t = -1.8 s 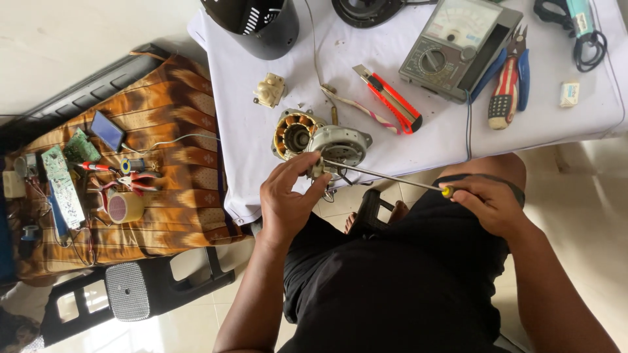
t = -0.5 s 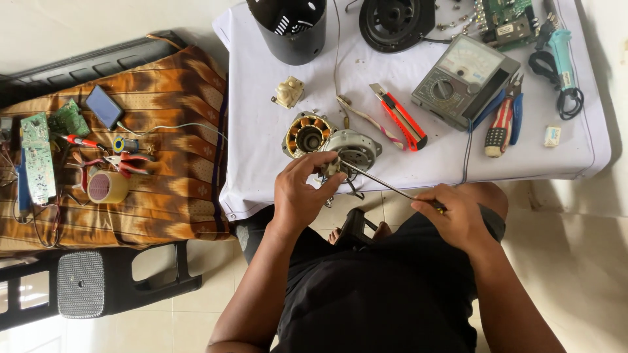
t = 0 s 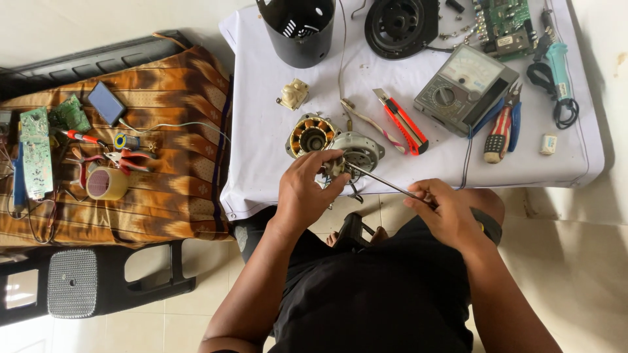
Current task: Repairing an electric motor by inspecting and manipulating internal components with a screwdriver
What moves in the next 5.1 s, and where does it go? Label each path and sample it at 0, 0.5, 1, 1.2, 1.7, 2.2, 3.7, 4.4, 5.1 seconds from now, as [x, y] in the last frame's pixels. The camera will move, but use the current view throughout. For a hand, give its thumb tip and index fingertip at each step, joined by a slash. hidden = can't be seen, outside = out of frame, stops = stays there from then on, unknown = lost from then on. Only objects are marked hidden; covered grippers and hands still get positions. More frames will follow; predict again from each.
long screwdriver with black and yellow handle: [407, 194] [416, 195] [415, 193] [418, 191] [430, 194] [476, 207] [426, 225] [411, 222] [406, 225]
left hand: [346, 177]/[339, 152] [350, 174]/[351, 153] [349, 169]/[350, 158] [344, 166]/[347, 162] [342, 169]/[343, 173] [354, 151]/[352, 152] [324, 188]/[317, 175] [319, 183]/[322, 172] [320, 182]/[321, 171]
right hand: [406, 200]/[412, 192] [408, 189]/[408, 191] [403, 185]/[403, 184] [403, 183]/[403, 185] [415, 187]/[416, 185] [480, 202]/[470, 199] [441, 240]/[439, 236] [427, 237]/[424, 234] [423, 238]/[420, 233]

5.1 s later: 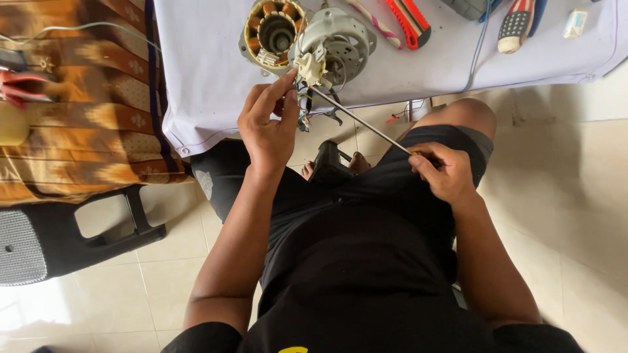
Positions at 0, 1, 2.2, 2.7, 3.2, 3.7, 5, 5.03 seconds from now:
long screwdriver with black and yellow handle: [394, 143] [410, 132] [377, 134] [370, 134] [363, 129] [354, 127] [362, 128] [362, 128]
left hand: [291, 93]/[291, 75] [299, 84]/[296, 71] [301, 91]/[292, 90] [303, 92]/[300, 86] [309, 85]/[301, 78] [305, 85]/[301, 79] [301, 86]/[300, 85] [300, 86]/[300, 85]
right hand: [414, 156]/[410, 151] [417, 153]/[417, 139] [390, 137]/[395, 130] [385, 131]/[393, 122] [377, 119]/[382, 117] [372, 117]/[374, 115] [364, 117]/[369, 114] [364, 117]/[370, 112]

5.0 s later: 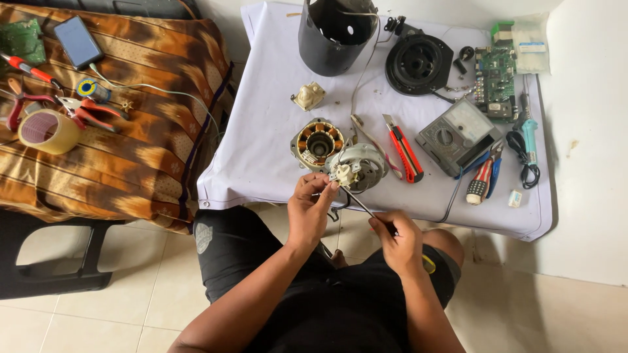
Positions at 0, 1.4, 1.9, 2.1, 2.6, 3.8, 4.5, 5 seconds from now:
long screwdriver with black and yellow handle: [383, 225] [434, 225] [425, 173] [415, 155] [406, 158] stops
small cream motor switch with wires: [344, 175] [346, 175] [346, 175] [346, 175] [345, 179] [330, 200] [327, 220] [330, 224]
left hand: [335, 183]/[333, 182] [330, 98]/[338, 101] [336, 170]/[335, 158] [340, 189]/[333, 162] [350, 189]/[351, 172] [332, 214]/[320, 191] [327, 231]/[321, 211] [327, 235]/[327, 222]
right hand: [372, 218]/[377, 216] [408, 259]/[419, 239] [435, 205]/[445, 184] [428, 191]/[436, 174] [394, 196]/[404, 184] [379, 228]/[386, 218] [352, 202]/[345, 193] [343, 195]/[327, 187]

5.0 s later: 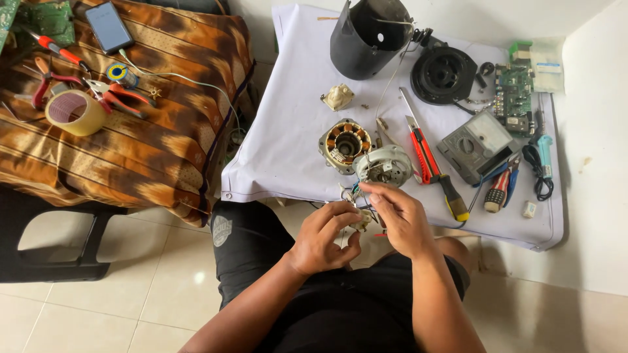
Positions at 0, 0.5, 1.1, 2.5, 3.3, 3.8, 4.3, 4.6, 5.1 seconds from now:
white and pink toothbrush: [397, 149] [397, 149] [397, 149] [432, 149] [387, 236] [387, 226] [375, 233] [409, 234] [384, 210]
small cream motor switch with wires: [360, 220] [350, 218] [349, 222] [340, 221] [347, 223] [345, 226] [343, 227] [337, 215] [336, 208]
left hand: [358, 230]/[361, 217] [351, 228]/[343, 211] [340, 232]/[340, 211] [331, 231]/[335, 209] [342, 229]/[344, 211] [339, 231]/[344, 215] [340, 231]/[342, 212] [335, 226]/[341, 205] [332, 219]/[342, 202]
right hand: [376, 192]/[360, 183] [349, 197]/[340, 183] [395, 230]/[389, 222] [439, 174]/[441, 166] [387, 252]/[387, 242] [392, 238]/[391, 229] [387, 241]/[387, 233] [411, 236]/[415, 231] [393, 209]/[392, 204]

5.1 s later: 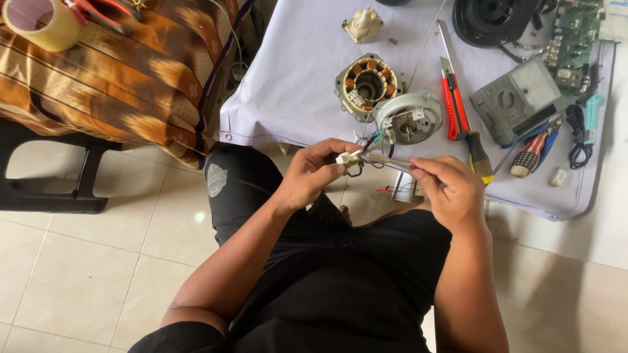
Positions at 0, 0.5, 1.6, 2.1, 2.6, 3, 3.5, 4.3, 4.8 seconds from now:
white and pink toothbrush: [404, 167] [394, 167] [409, 170] [402, 180] [410, 182] [418, 182] [418, 182] [429, 185] [444, 172]
small cream motor switch with wires: [349, 160] [358, 165] [363, 172] [363, 180] [364, 177] [370, 178] [367, 174] [372, 172] [377, 171]
left hand: [344, 172]/[357, 153] [355, 181]/[367, 161] [356, 178]/[373, 161] [360, 188]/[373, 168] [364, 192]/[380, 158] [364, 191]/[383, 156] [362, 188]/[381, 148] [364, 187]/[381, 140] [369, 182]/[391, 147]
right hand: [415, 166]/[415, 161] [405, 169]/[402, 160] [413, 172]/[412, 164] [407, 181]/[404, 173] [419, 183]/[419, 175] [424, 184]/[424, 177] [423, 183]/[422, 177] [426, 184]/[428, 178] [438, 180]/[441, 174]

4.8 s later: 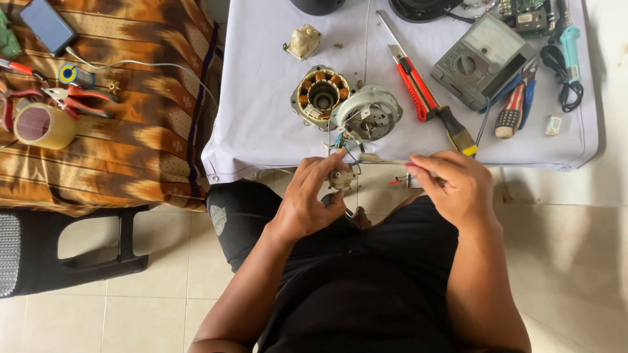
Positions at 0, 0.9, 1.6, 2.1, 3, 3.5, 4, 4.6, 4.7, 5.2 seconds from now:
white and pink toothbrush: [400, 163] [370, 191] [373, 196] [385, 186] [367, 192] [359, 194] [362, 201] [382, 188] [363, 195] [371, 192]
small cream motor switch with wires: [341, 178] [336, 175] [329, 169] [338, 175] [327, 165] [330, 160] [328, 161] [322, 163] [330, 170] [329, 170]
left hand: [340, 190]/[344, 154] [338, 181]/[326, 160] [337, 181]/[305, 152] [340, 192]/[317, 152] [335, 179]/[306, 161] [339, 170]/[313, 154] [337, 170]/[317, 154] [333, 175]/[299, 154] [338, 182]/[305, 160] [333, 183]/[310, 158]
right hand: [410, 169]/[409, 162] [379, 205]/[372, 192] [391, 207]/[385, 196] [404, 187]/[394, 178] [382, 213]/[376, 195] [362, 208]/[360, 194] [367, 210]/[364, 199] [390, 208]/[389, 197] [375, 204]/[373, 195] [389, 194]/[387, 189]

